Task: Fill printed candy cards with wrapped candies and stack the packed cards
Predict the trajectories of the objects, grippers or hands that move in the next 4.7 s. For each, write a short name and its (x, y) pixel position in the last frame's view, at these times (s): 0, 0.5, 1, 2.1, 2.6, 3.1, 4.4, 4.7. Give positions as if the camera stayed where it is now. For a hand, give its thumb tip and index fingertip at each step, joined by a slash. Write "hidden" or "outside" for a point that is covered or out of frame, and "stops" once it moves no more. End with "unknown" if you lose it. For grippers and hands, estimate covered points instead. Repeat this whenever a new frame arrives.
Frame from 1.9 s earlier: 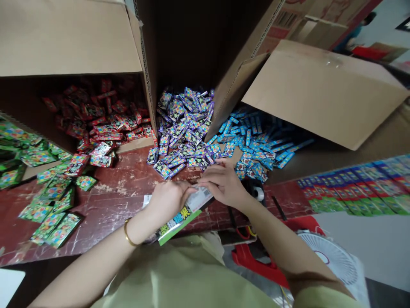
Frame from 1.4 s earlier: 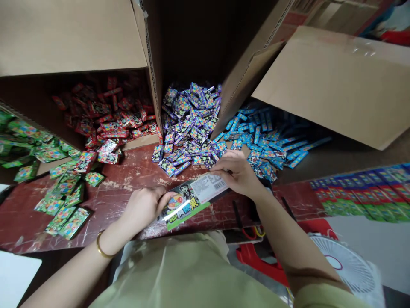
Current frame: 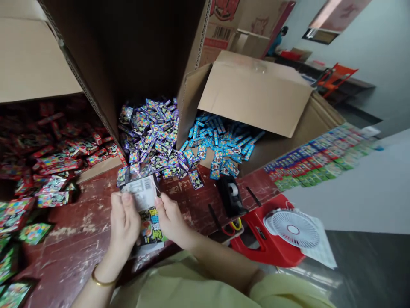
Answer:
black and green printed candy card pack: (145, 214) (142, 219) (140, 225) (141, 237) (147, 235) (147, 241) (115, 251) (116, 253)
blue wrapped candy: hidden hidden (203, 175) (154, 191) (161, 194) (164, 198) hidden hidden
purple wrapped candy: hidden hidden hidden hidden hidden hidden (123, 168) (109, 203)
left hand: (129, 193)/(130, 204) (129, 202)/(130, 199) (128, 202)/(136, 197) (137, 209)/(144, 202) (145, 209)/(150, 203) (148, 212)/(153, 206) (109, 221)/(96, 214) (112, 225)/(100, 218)
right hand: (152, 202)/(149, 205) (211, 169)/(218, 162) (202, 176)/(203, 168) (144, 183)/(146, 182) (150, 185)/(153, 189) (153, 188)/(157, 189) (119, 174)/(127, 164) (100, 215)/(98, 212)

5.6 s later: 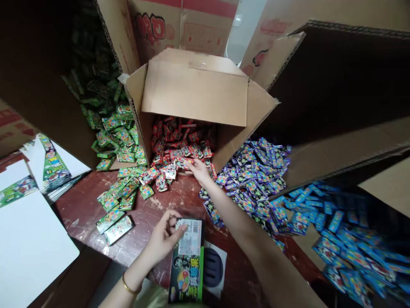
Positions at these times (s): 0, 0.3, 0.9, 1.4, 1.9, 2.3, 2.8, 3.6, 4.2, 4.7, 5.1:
black and green printed candy card pack: (188, 259) (193, 258) (200, 266) (197, 268) (184, 263) (180, 260) (192, 263) (199, 273) stops
red wrapped candy: (184, 163) (206, 189) (211, 217) (202, 223) hidden hidden hidden hidden hidden hidden hidden
green wrapped candy: hidden hidden hidden hidden (131, 186) (134, 184) (213, 196) (206, 228) hidden hidden hidden
left hand: (186, 226)/(181, 220) (193, 227)/(187, 219) (202, 236)/(194, 219) (199, 235)/(194, 220) (181, 228)/(174, 224) (179, 227)/(173, 222) (192, 230)/(186, 222) (201, 239)/(196, 219) (199, 237)/(192, 225) (200, 235)/(198, 228) (200, 227)/(196, 224)
right hand: (185, 163)/(186, 163) (214, 194)/(214, 192) (216, 222)/(206, 205) (208, 225)/(211, 228) (142, 190)/(132, 188) (141, 188)/(139, 184) (215, 197)/(213, 188) (211, 234)/(208, 223) (210, 236)/(215, 225) (210, 233)/(211, 227) (208, 230)/(207, 225)

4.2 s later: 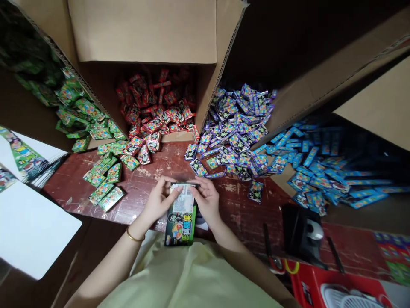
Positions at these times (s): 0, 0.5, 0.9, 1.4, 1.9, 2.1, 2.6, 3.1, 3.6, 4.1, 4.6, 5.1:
black and green printed candy card pack: (181, 215) (181, 216) (181, 215) (175, 216) (175, 215) (175, 215) (175, 215) (181, 215) (181, 217) (181, 214) (175, 183) (193, 215)
left hand: (181, 190)/(174, 183) (181, 188)/(179, 183) (179, 182)/(178, 181) (173, 186)/(170, 186) (172, 186)/(168, 185) (173, 186)/(170, 186) (173, 185)/(170, 185) (189, 190)/(181, 183) (190, 189)/(180, 184) (190, 193)/(177, 181) (177, 188)/(177, 185) (193, 200)/(181, 179)
right hand: (191, 188)/(196, 179) (191, 185)/(192, 180) (188, 183)/(188, 180) (196, 187)/(193, 186) (200, 197)/(201, 198) (197, 196)/(195, 185) (197, 197)/(197, 187) (188, 179)/(187, 163) (186, 184)/(182, 171) (188, 183)/(188, 170) (206, 198)/(211, 178) (205, 193)/(226, 180)

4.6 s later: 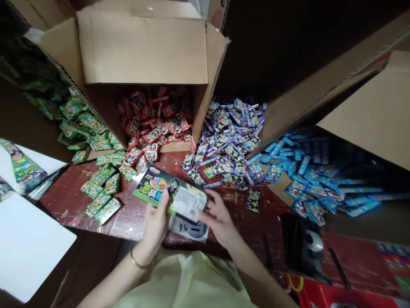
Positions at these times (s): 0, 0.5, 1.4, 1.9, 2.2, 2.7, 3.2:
black and green printed candy card pack: (172, 193) (189, 225) (184, 231) (187, 231) stops
left hand: (173, 198)/(173, 195) (190, 210)/(177, 189) (182, 193)/(181, 193) (190, 198)/(185, 188) (185, 192)/(185, 192) (191, 200)/(189, 196) (185, 195)/(187, 197)
right hand: (202, 208)/(207, 188) (201, 203)/(221, 190) (194, 194)/(202, 175) (198, 195)/(206, 177) (198, 196)/(204, 177) (201, 198)/(208, 181) (200, 198)/(207, 180)

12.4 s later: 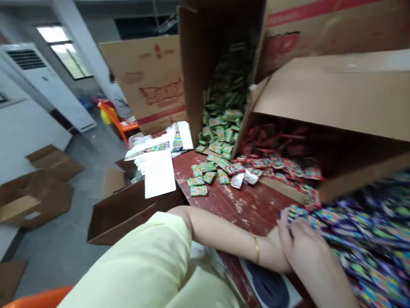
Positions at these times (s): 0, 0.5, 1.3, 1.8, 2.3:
right hand: (282, 222)/(277, 215) (266, 213)/(272, 223) (359, 301)/(338, 291) outside outside

